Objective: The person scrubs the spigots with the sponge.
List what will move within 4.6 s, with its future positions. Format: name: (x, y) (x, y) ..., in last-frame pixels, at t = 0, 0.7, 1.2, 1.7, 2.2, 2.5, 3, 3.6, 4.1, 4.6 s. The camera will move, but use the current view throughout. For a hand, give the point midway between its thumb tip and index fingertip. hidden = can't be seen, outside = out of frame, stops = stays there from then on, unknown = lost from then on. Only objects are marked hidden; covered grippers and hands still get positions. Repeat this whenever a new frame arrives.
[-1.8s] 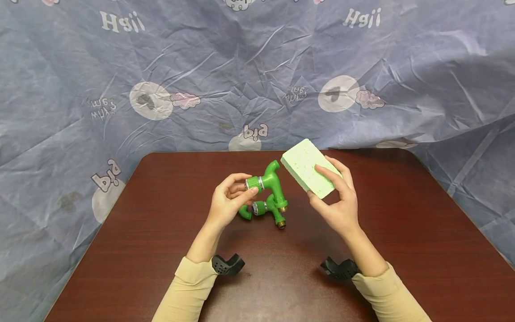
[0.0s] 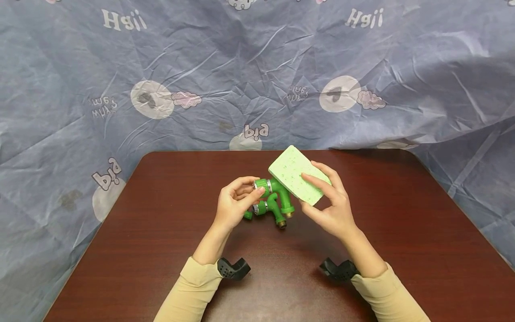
green spigot: (274, 186) (265, 177) (256, 169) (258, 172) (258, 170) (253, 173) (250, 180) stops
light green sponge: (299, 175) (307, 171) (294, 180) (293, 183) (297, 180) (301, 174) (286, 189) (281, 199) (285, 189) (283, 193)
left hand: (266, 186) (256, 179) (246, 174) (249, 173) (250, 176) (249, 175) (254, 178) (252, 179) stops
right hand: (310, 189) (316, 184) (304, 193) (303, 195) (305, 192) (310, 188) (300, 201) (297, 209) (300, 199) (297, 204)

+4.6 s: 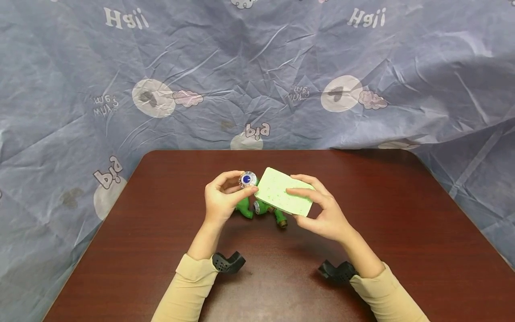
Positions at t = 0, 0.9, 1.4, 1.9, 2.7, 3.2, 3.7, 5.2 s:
green spigot: (250, 182) (254, 184) (255, 184) (261, 193) (263, 196) (269, 191) (263, 189) (260, 189)
light green sponge: (284, 192) (290, 186) (290, 184) (287, 185) (287, 185) (302, 175) (297, 179) (291, 181)
left hand: (256, 182) (260, 183) (259, 182) (269, 187) (271, 188) (271, 188) (269, 182) (266, 181)
right hand: (299, 204) (302, 199) (303, 196) (300, 199) (301, 198) (312, 186) (308, 192) (300, 195)

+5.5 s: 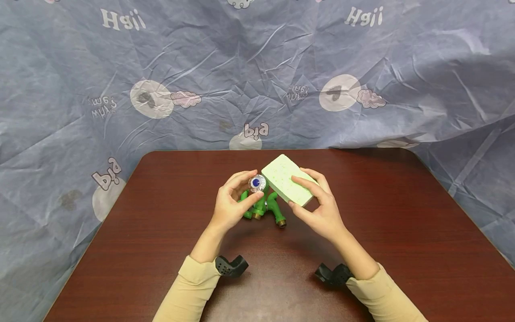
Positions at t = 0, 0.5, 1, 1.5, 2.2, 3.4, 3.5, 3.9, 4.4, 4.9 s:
green spigot: (260, 190) (263, 190) (266, 193) (265, 191) (251, 186) (215, 186) (215, 187) (212, 190) (218, 197) (218, 198)
light green sponge: (290, 181) (309, 174) (289, 181) (304, 173) (307, 174) (316, 180) (316, 181) (315, 185) stops
left hand: (264, 184) (264, 185) (270, 189) (267, 187) (245, 183) (205, 185) (205, 186) (204, 190) (209, 193) (211, 195)
right hand: (297, 193) (311, 183) (298, 193) (310, 184) (314, 180) (323, 184) (323, 185) (323, 189) (323, 192) (322, 193)

